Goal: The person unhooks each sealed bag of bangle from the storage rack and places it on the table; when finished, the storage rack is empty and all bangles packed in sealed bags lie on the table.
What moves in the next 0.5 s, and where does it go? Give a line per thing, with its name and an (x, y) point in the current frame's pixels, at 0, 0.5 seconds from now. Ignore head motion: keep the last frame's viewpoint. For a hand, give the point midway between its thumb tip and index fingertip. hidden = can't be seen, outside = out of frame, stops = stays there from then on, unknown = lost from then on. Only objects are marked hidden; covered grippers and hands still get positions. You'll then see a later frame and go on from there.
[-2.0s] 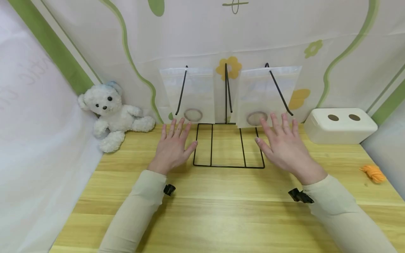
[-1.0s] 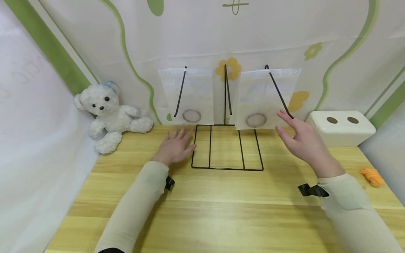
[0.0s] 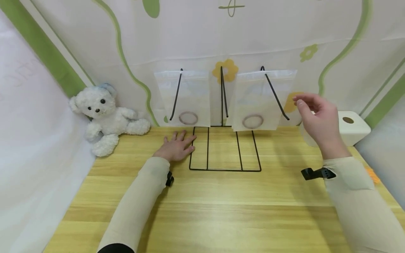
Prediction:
right hand: (298, 98) (297, 83)

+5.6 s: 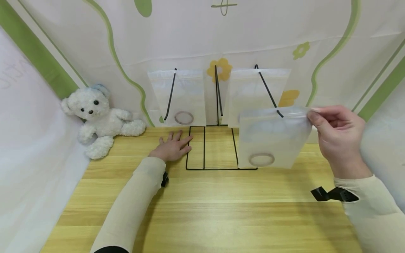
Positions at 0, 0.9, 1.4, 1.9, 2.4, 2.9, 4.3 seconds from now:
sealed bag with brownish bangle: (273, 138) (283, 148) (306, 163) (333, 177) (338, 177) (331, 190) (335, 201)
right hand: (314, 113) (329, 123) (353, 137) (381, 153) (378, 149) (357, 148) (344, 164)

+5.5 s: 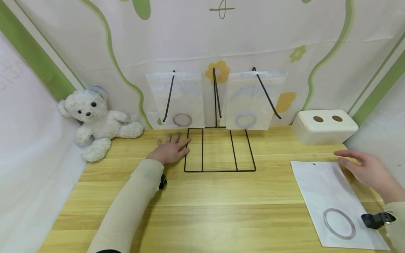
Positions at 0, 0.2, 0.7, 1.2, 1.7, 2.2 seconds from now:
right hand: (339, 157) (339, 151) (334, 133) (316, 111) (301, 92) (288, 82)

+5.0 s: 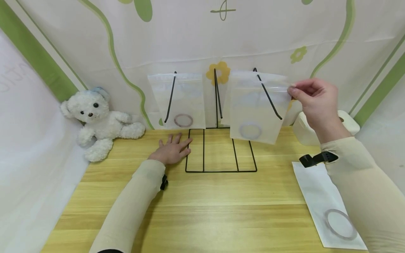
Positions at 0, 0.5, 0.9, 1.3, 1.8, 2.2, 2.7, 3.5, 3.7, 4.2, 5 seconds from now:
sealed bag with lavender bangle: (258, 112) (262, 118) (266, 125) (268, 132) (273, 140) (277, 145) (284, 164) (278, 163) (277, 162) (275, 185) (278, 197)
right hand: (292, 87) (298, 93) (303, 100) (308, 108) (316, 119) (324, 126) (332, 146) (307, 137) (306, 134) (291, 147) (286, 160)

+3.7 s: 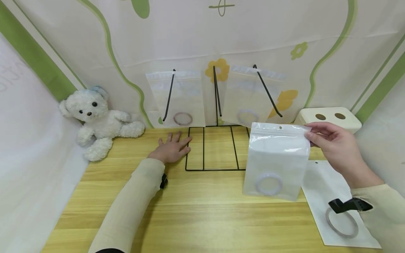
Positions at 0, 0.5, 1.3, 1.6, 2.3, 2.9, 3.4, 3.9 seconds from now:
sealed bag with lavender bangle: (277, 160) (275, 184) (278, 196) (280, 198) stops
right hand: (307, 132) (292, 145) (287, 158) (288, 161) (290, 163) (291, 135) (295, 93) (286, 74)

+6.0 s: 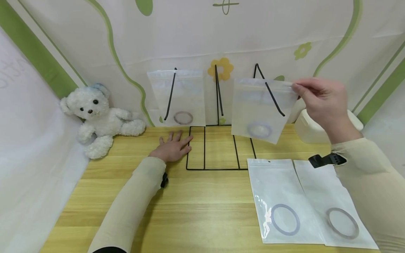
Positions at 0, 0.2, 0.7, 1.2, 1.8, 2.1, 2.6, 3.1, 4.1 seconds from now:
sealed bag with lavender bangle: (263, 110) (263, 112) (266, 120) (269, 126) (271, 133) (271, 136) (273, 138) (267, 148) (230, 176)
right hand: (297, 85) (299, 88) (303, 96) (308, 104) (312, 111) (314, 114) (318, 117) (312, 127) (262, 152)

